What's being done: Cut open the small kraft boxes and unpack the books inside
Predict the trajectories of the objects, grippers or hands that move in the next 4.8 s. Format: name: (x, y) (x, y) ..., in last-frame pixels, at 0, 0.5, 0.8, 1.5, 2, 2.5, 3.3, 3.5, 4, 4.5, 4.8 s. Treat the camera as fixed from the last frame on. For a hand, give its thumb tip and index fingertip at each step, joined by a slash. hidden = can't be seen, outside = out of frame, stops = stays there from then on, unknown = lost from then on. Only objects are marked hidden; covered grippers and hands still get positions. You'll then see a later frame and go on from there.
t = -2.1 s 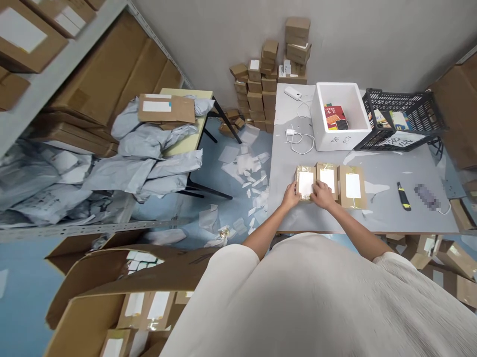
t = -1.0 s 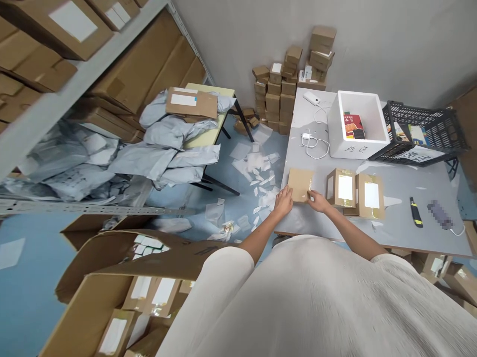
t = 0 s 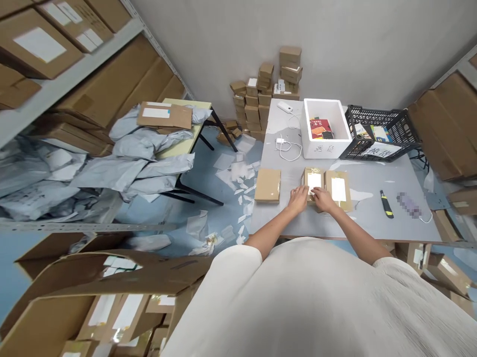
small kraft box with white label: (313, 183) (303, 183) (291, 186) stops
larger taped kraft box with labels: (338, 190) (338, 190) (338, 190) (338, 190) (340, 189) (345, 187) (322, 190) (320, 188) (318, 186) (322, 185) (339, 183)
left hand: (304, 198)/(310, 188) (295, 197)/(297, 185) (275, 198)/(278, 189) (293, 198)/(297, 189) (328, 200)/(332, 190) (332, 200)/(337, 190) (309, 204)/(304, 191) (308, 208)/(305, 190) (306, 201)/(305, 189) (312, 198)/(308, 185) (327, 198)/(324, 186)
right hand: (315, 195)/(309, 192) (310, 197)/(306, 188) (300, 200)/(296, 192) (308, 198)/(307, 192) (340, 196)/(340, 188) (347, 193)/(345, 187) (322, 211)/(324, 192) (319, 211)/(322, 190) (324, 202)/(327, 188) (329, 197)/(326, 189) (345, 196)/(340, 188)

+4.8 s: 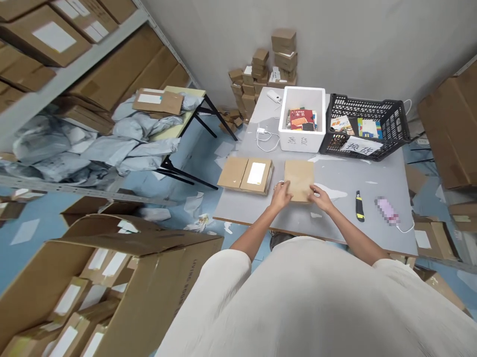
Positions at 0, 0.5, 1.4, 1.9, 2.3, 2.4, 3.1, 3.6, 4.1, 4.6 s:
larger taped kraft box with labels: (299, 180) (321, 190) (322, 188) (326, 188) (325, 192) (326, 191) (327, 187) (326, 191) (326, 190) (326, 198)
left hand: (290, 195)/(290, 182) (310, 202)/(313, 191) (313, 205)/(314, 203) (313, 198)/(316, 190) (308, 194)/(312, 183) (307, 193)/(310, 181) (310, 183)/(302, 173) (310, 194)/(306, 189) (311, 185)/(305, 182) (311, 194)/(306, 184)
right hand: (308, 195)/(308, 186) (328, 206)/(327, 197) (329, 185)/(329, 174) (345, 191)/(344, 186) (341, 204)/(339, 199) (341, 203)/(340, 196) (346, 185)/(347, 181) (342, 195)/(343, 198) (339, 192)/(344, 193) (340, 201)/(342, 195)

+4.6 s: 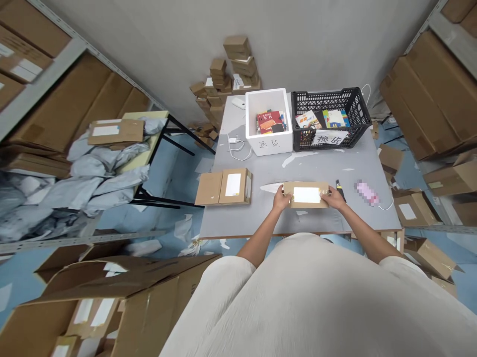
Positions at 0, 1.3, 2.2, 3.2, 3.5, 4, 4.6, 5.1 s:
larger taped kraft box with labels: (306, 194) (306, 197) (309, 194) (316, 187) (301, 183) (286, 183) (290, 185) (323, 182)
left hand: (292, 193)/(286, 185) (292, 200)/(284, 186) (293, 197)/(289, 192) (302, 192)/(302, 183) (306, 186)/(304, 180) (273, 185)/(270, 180) (278, 186)/(276, 180) (311, 185)/(309, 178)
right hand: (321, 195)/(322, 188) (321, 195)/(324, 186) (327, 195)/(327, 195) (333, 186)/(331, 187) (319, 179)/(315, 176) (291, 188)/(300, 173) (298, 186)/(301, 182) (334, 184)/(334, 179)

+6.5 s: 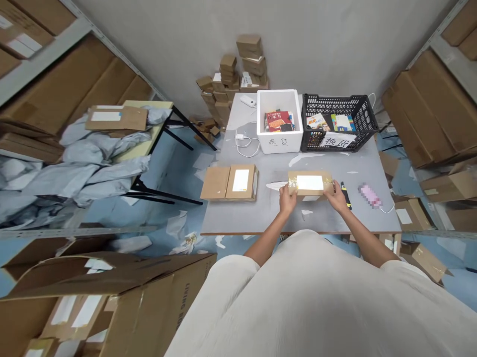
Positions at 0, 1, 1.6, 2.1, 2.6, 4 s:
black and yellow utility knife: (346, 195) (345, 192) (342, 192) (353, 192) (324, 180) (318, 185)
left hand: (295, 191)/(290, 183) (309, 201)/(311, 194) (306, 202)/(308, 191) (304, 203)/(309, 191) (305, 205)/(312, 193) (305, 206)/(312, 194)
right hand: (323, 191)/(332, 180) (344, 197)/(343, 194) (340, 201)/(344, 199) (351, 195)/(353, 194) (327, 184)/(326, 183) (320, 187)/(319, 186)

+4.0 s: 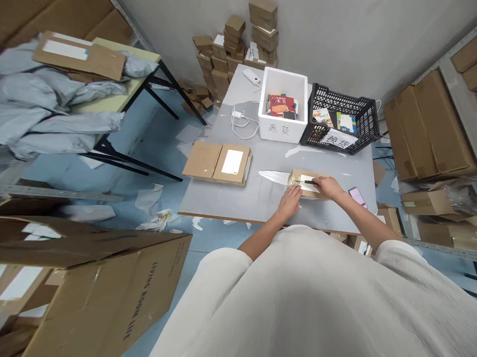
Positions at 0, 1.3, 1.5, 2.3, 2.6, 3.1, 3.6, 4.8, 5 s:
black and yellow utility knife: (313, 182) (346, 191) (346, 192) (337, 188) (334, 188) (336, 189) (342, 194) (344, 201) (346, 198)
left hand: (296, 201)/(305, 190) (304, 196)/(304, 185) (312, 197)/(315, 186) (312, 198)/(316, 187) (312, 198)/(315, 187) (312, 199)/(316, 187) (312, 199)/(316, 188) (313, 199)/(318, 187) (317, 194)/(319, 181)
right hand: (315, 185)/(313, 184) (351, 195)/(348, 194) (351, 197)/(347, 195) (342, 189)/(337, 189) (338, 191)/(336, 193) (340, 192)/(337, 193) (341, 196)/(342, 200) (341, 201)/(342, 205) (348, 200)/(346, 203)

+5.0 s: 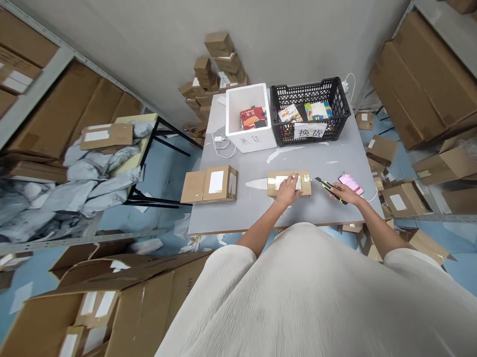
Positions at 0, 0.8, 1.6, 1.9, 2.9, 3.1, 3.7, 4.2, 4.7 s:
larger taped kraft box with labels: (289, 183) (289, 183) (289, 185) (289, 183) (286, 183) (286, 183) (280, 183) stops
black and yellow utility knife: (329, 187) (321, 188) (325, 178) (311, 173) (302, 180) (307, 175) (307, 184) (312, 184) (307, 180)
left hand: (298, 190)/(297, 177) (297, 182)/(302, 170) (298, 184)/(300, 174) (290, 192)/(289, 183) (288, 182)/(285, 173) (298, 191)/(292, 174) (287, 195)/(294, 182) (285, 196)/(294, 184) (285, 197)/(294, 186)
right hand: (328, 189)/(331, 193) (324, 192)/(319, 184) (326, 183)/(327, 176) (311, 178)/(310, 173) (299, 184)/(302, 183) (305, 178)/(308, 178) (303, 181)/(305, 185) (311, 187)/(314, 188) (314, 179)/(311, 179)

